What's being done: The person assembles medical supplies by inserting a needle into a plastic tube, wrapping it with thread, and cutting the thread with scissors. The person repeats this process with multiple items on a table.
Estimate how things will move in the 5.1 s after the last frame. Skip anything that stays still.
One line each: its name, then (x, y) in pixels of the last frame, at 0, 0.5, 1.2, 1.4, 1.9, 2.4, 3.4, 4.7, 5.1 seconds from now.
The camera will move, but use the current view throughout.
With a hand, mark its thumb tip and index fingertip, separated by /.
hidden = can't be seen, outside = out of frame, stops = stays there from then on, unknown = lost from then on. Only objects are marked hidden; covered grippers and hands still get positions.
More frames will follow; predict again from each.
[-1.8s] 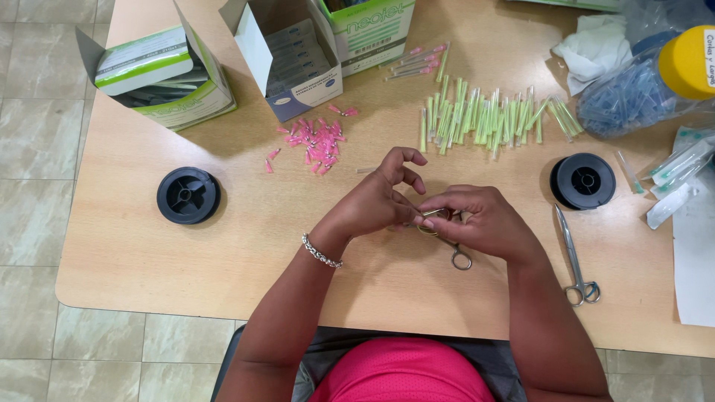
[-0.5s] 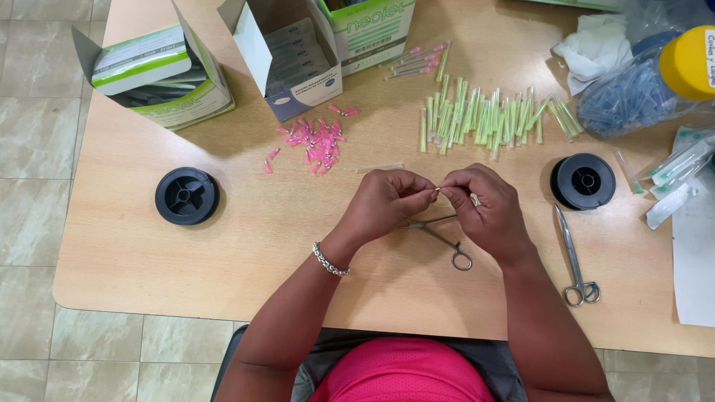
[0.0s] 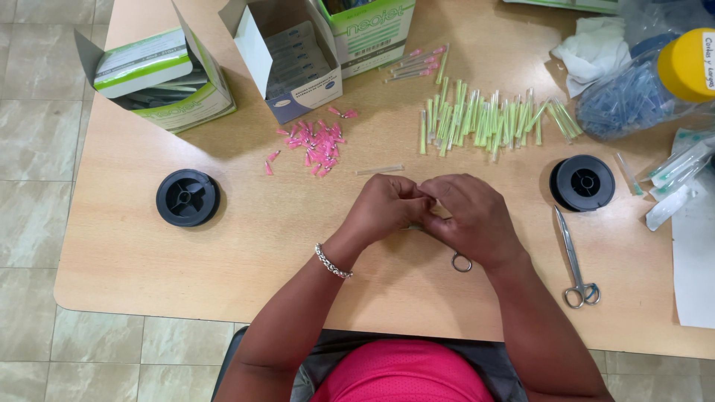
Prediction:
needle wrapped with green thread: (427, 194) (417, 197) (416, 206) (416, 208) (425, 198) (435, 187) (432, 187) (441, 175) (442, 184)
clear plastic needle tube: (380, 170) (380, 170) (380, 170) (380, 170) (399, 175) (417, 179) (422, 186) (437, 176) (440, 183)
left hand: (426, 206)/(426, 209) (416, 208)/(415, 212) (409, 218)/(414, 215) (409, 219)/(415, 215) (413, 185)/(416, 177) (409, 178)/(412, 172) (421, 185)/(420, 183) (416, 181)/(435, 171) (431, 190)/(434, 186)
right hand: (417, 202)/(420, 191) (422, 211)/(414, 196) (423, 214)/(417, 208) (423, 212)/(420, 208) (430, 198)/(427, 196) (443, 186)/(442, 187) (442, 187)/(439, 186) (448, 185)/(452, 159) (443, 191)/(444, 171)

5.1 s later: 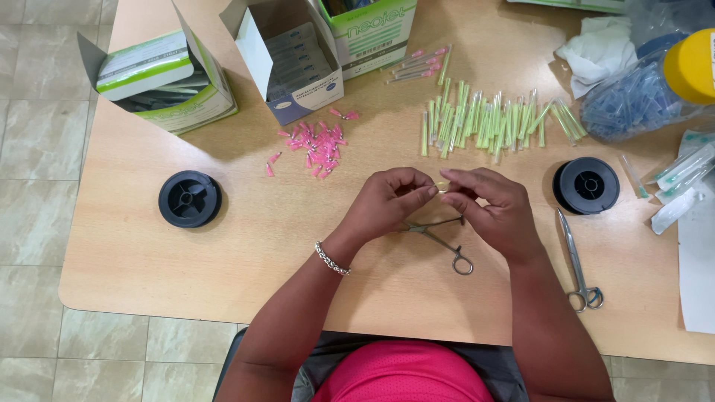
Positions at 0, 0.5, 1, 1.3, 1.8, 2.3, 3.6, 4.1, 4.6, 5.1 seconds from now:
needle wrapped with green thread: (441, 186) (439, 200) (439, 201) (442, 194) (439, 194) (438, 193) (431, 165) hidden hidden hidden
clear plastic needle tube: (438, 186) (439, 199) (439, 201) (441, 195) (439, 194) (437, 194) (431, 168) hidden hidden hidden
left hand: (430, 193)/(434, 189) (431, 206)/(434, 205) (431, 208)/(434, 205) (436, 200)/(439, 192) (434, 200)/(437, 193) (434, 196)/(438, 189) (426, 171)/(429, 174) (487, 104)/(471, 109) (409, 81)/(405, 79) (434, 194)/(436, 192)
right hand: (442, 194)/(444, 174) (444, 202)/(443, 193) (445, 203)/(442, 197) (452, 197)/(450, 191) (440, 196)/(439, 190) (444, 195)/(443, 187) (475, 167)/(474, 158) (525, 141)/(526, 131) (519, 145)/(519, 135) (458, 179)/(459, 179)

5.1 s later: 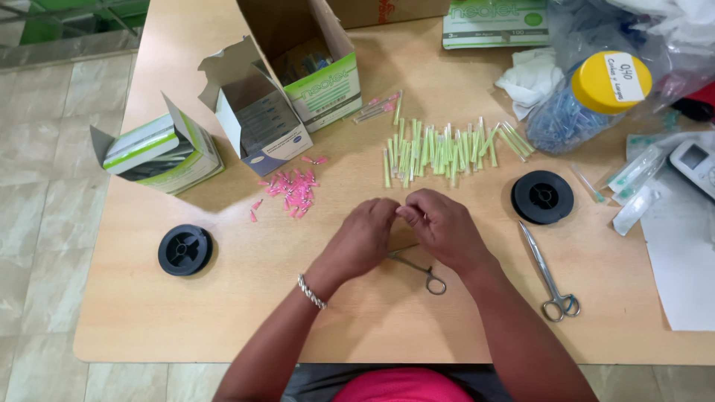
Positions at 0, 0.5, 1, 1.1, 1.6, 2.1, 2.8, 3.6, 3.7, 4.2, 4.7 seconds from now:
needle with pink hub: hidden (415, 197) (384, 220) stops
black spool of green thread: (542, 198) (542, 198) (542, 198) (542, 198) (514, 174) (405, 192) (404, 211) (419, 223) (421, 222) (430, 223) (426, 225)
left hand: (391, 221)/(394, 220) (353, 210)/(367, 199) (354, 205)/(359, 199) (352, 205)/(358, 196) (332, 202)/(346, 185) (377, 225)/(365, 196) (359, 220)/(363, 206) (373, 234)/(369, 222) (370, 235)/(368, 226) (349, 217)/(351, 220) (370, 239)/(364, 216)
right hand: (402, 206)/(406, 206) (434, 185)/(435, 199) (399, 207)/(407, 200) (445, 190)/(452, 173) (479, 200)/(541, 141) (384, 229)/(414, 159) (390, 226)/(399, 198) (407, 233)/(416, 210) (408, 234)/(417, 210) (421, 237)/(427, 209) (418, 232)/(420, 211)

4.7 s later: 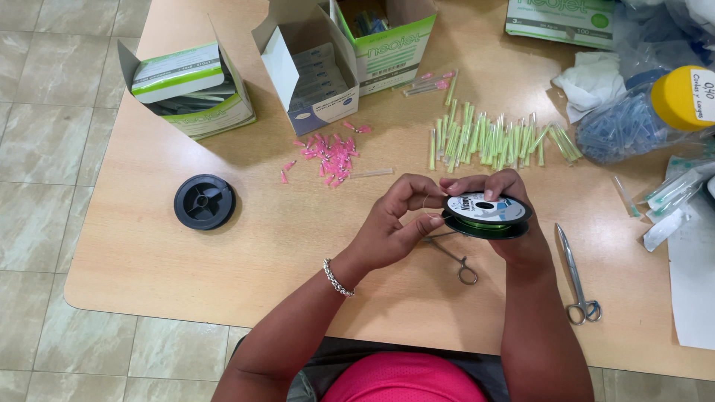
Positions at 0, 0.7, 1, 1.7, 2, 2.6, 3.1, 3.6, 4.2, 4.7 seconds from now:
black spool of green thread: (486, 213) (486, 217) (483, 219) (480, 211) (473, 210) (500, 190) (568, 173) (617, 190) (607, 195) (598, 183)
left hand: (442, 218)/(438, 193) (444, 227)/(425, 204) (441, 223)/(425, 203) (462, 247)/(436, 225) (463, 244)/(453, 226) (426, 197)/(421, 197) (251, 127)/(245, 137) (152, 138)/(154, 143) (61, 164)/(63, 172) (19, 176)/(26, 176)
right hand: (494, 219)/(493, 198) (493, 228)/(496, 201) (487, 226)/(489, 205) (483, 222)/(494, 202) (473, 215)/(488, 203) (488, 207)/(516, 180) (556, 191)/(585, 152) (571, 194)/(577, 158) (556, 200)/(586, 175) (550, 187)/(582, 163)

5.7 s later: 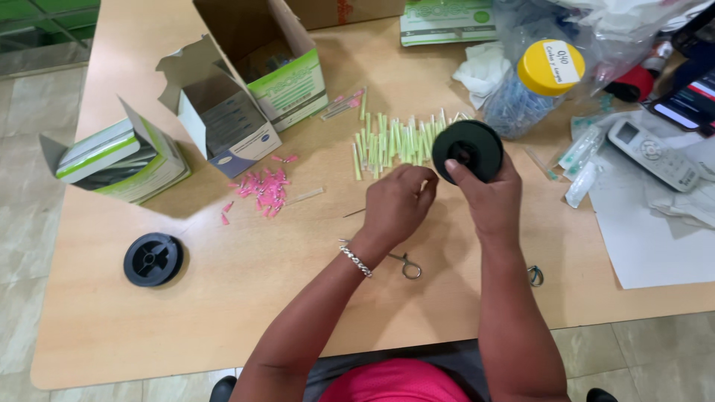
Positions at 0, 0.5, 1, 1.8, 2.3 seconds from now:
black spool of green thread: (467, 153) (489, 168) (485, 173) stops
steel scissors: (534, 274) (534, 274) (534, 274) (499, 248) (507, 245)
left hand: (436, 180)/(433, 177) (455, 197)/(441, 203) (440, 196)/(439, 206) (435, 204)/(440, 207) (447, 201)/(441, 206)
right hand: (446, 158)/(471, 147) (478, 168)/(515, 171) (519, 268)/(528, 249) (526, 281)/(524, 262) (522, 277)/(526, 265)

